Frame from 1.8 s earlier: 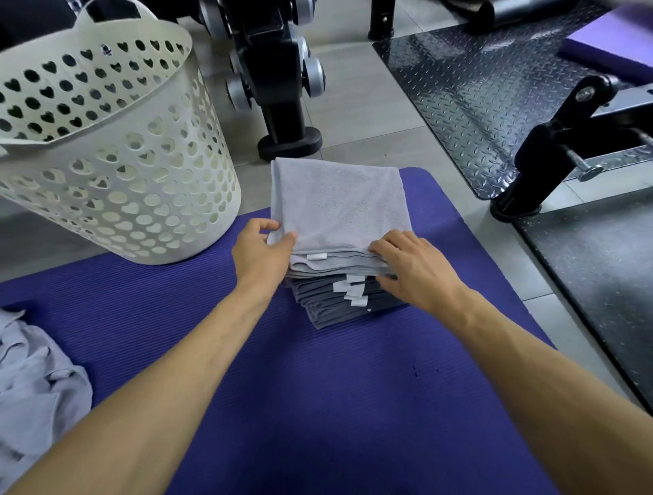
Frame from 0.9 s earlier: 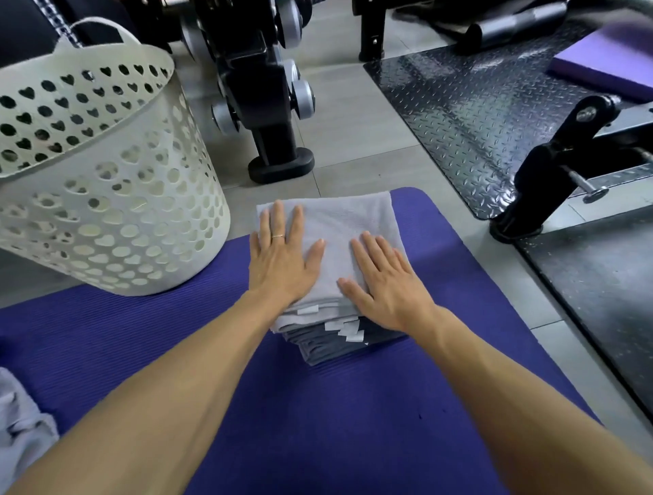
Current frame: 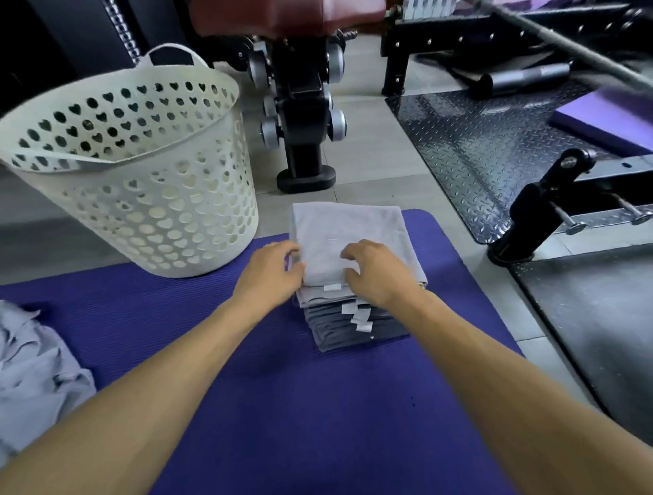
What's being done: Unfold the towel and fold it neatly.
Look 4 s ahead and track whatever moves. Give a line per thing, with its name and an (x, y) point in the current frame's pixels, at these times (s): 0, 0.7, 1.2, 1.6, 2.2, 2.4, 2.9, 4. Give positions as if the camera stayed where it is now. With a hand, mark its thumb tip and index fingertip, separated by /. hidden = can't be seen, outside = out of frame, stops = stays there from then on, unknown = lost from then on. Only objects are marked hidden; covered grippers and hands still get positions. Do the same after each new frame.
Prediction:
light grey towel with logo: (36, 378) (36, 378) (43, 403) (33, 401) (96, 432) (97, 428) (129, 438) (168, 380)
left hand: (301, 261)/(301, 247) outside outside outside outside outside outside unknown
right hand: (353, 268)/(346, 258) outside outside outside outside outside outside outside

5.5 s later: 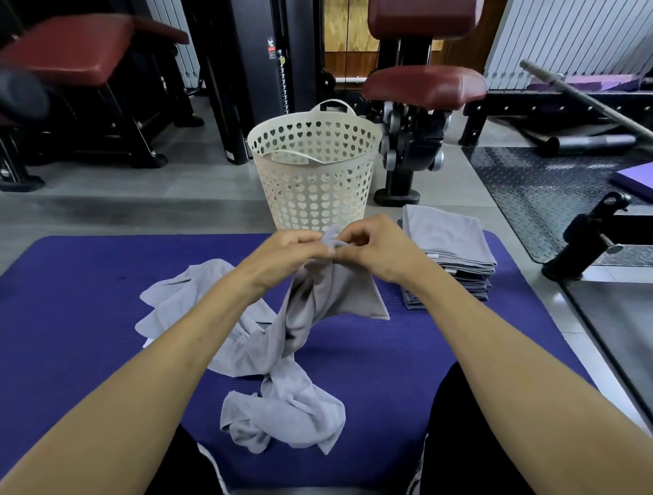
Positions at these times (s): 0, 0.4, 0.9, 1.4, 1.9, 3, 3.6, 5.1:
light grey towel with logo: (316, 291) (316, 292) (307, 288) (320, 288) (319, 298) (254, 19) outside (353, 229)
left hand: (339, 257)/(339, 256) (319, 252)/(325, 248) (303, 235)/(308, 223) (315, 228)/(329, 231) (306, 237)/(311, 245) unknown
right hand: (330, 251)/(332, 257) (338, 266)/(340, 262) (350, 243)/(348, 248) (346, 225)/(344, 232) (347, 243)/(340, 237) unknown

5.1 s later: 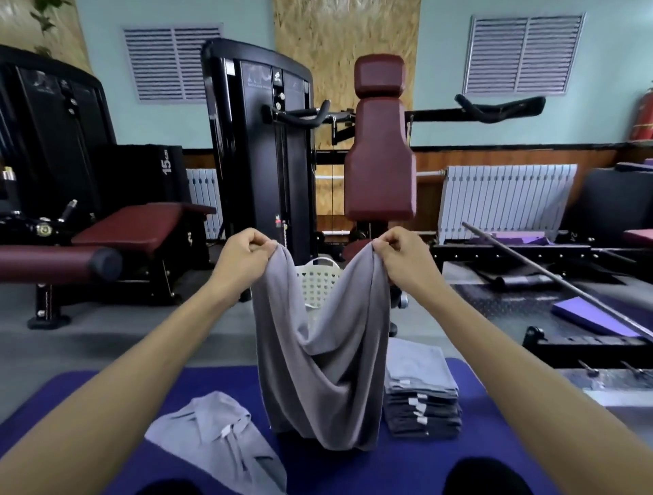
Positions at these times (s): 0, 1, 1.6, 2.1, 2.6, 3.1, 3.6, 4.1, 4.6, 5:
light grey towel with logo: (324, 362) (315, 494) (310, 487) (308, 492) (311, 483) (338, 488) (336, 494) (335, 494) (325, 490) (318, 415)
left hand: (274, 241)/(273, 250) (281, 419)/(279, 421) (277, 417)/(277, 417) (278, 415)/(274, 415) (303, 417)/(301, 419) (344, 421)/(342, 424) (339, 425)/(338, 430) (339, 428)/(338, 431) (322, 405)/(322, 410) (280, 350)/(285, 353)
right hand: (377, 238)/(375, 246) (340, 411)/(339, 413) (319, 416)/(320, 420) (311, 422)/(312, 425) (326, 423)/(327, 428) (369, 421)/(371, 427) (371, 420)/(375, 427) (367, 421)/(371, 425) (356, 403)/(357, 410) (358, 351)/(361, 357)

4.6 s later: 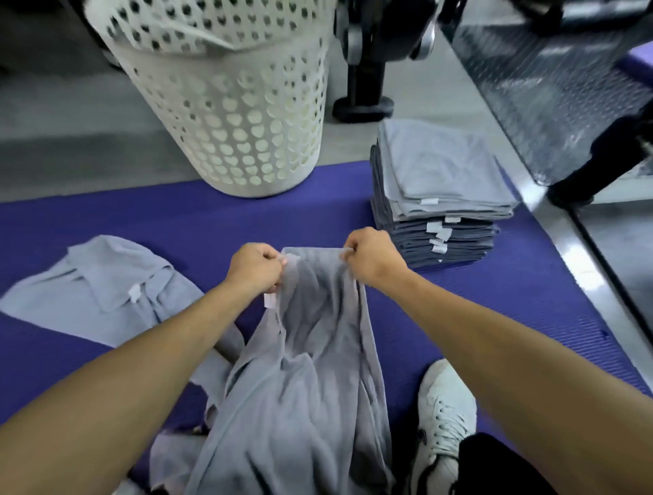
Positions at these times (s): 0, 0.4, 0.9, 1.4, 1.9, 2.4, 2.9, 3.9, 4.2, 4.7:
light grey towel with logo: (301, 378) (266, 359) outside (267, 299) (208, 217) (253, 451) (260, 486) (283, 373) (285, 361) (285, 359)
left hand: (283, 257)/(284, 265) (64, 189)/(91, 199) unknown
right hand: (346, 250)/(348, 259) (394, 173)/(398, 191) unknown

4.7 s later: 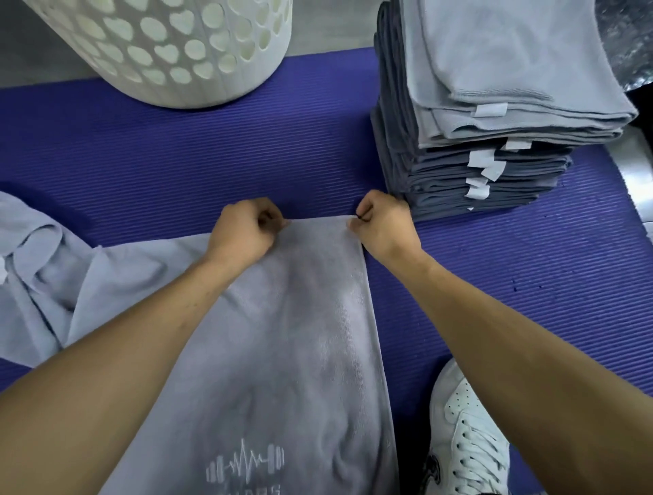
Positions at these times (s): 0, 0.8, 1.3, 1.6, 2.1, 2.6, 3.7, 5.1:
light grey towel with logo: (250, 357) (232, 352) (222, 352) (216, 352) (220, 353) (227, 355) (223, 384) (240, 441)
left hand: (283, 219)/(281, 223) (104, 262)/(102, 249) (84, 253)/(92, 240) (79, 246)/(101, 235) (73, 247)/(72, 243) (83, 254)/(70, 250) (60, 264)/(65, 258) outside
right hand: (355, 220)/(361, 219) (157, 245)/(149, 223) (144, 242)/(144, 252) (140, 240)/(136, 249) (136, 241)/(129, 250) (137, 239)/(129, 247) (143, 274)/(133, 279) outside

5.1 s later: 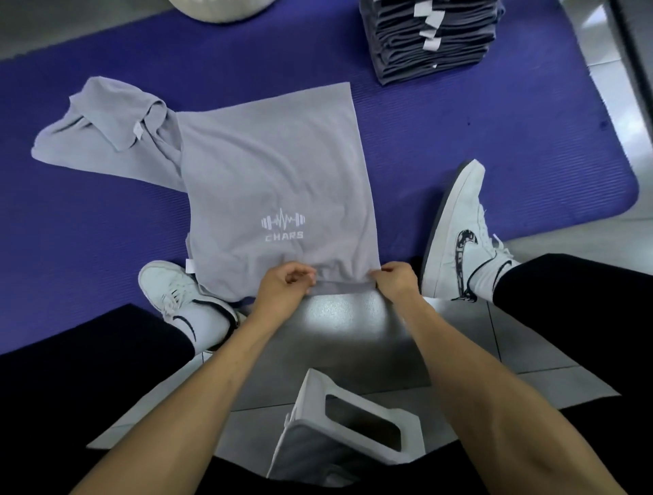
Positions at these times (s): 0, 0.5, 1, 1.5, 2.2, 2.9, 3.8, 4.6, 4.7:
light grey towel with logo: (278, 194) (275, 192) (273, 197) (271, 197) (265, 171) (296, 145) (308, 140) (282, 137) (285, 132)
left hand: (310, 276)/(315, 274) (358, 266)/(359, 259) (353, 267)/(362, 257) (356, 267)/(363, 258) (320, 208)/(334, 202) (333, 85)/(330, 95) (334, 83)/(334, 89) (313, 54)/(312, 69) (300, 56)/(307, 60)
right hand: (371, 274)/(374, 282) (363, 265)/(360, 256) (375, 261)/(369, 252) (366, 254)/(368, 251) (358, 212)/(342, 185) (355, 148)/(359, 157) (359, 170)/(358, 169) (381, 160)/(372, 165) (386, 147)/(376, 153)

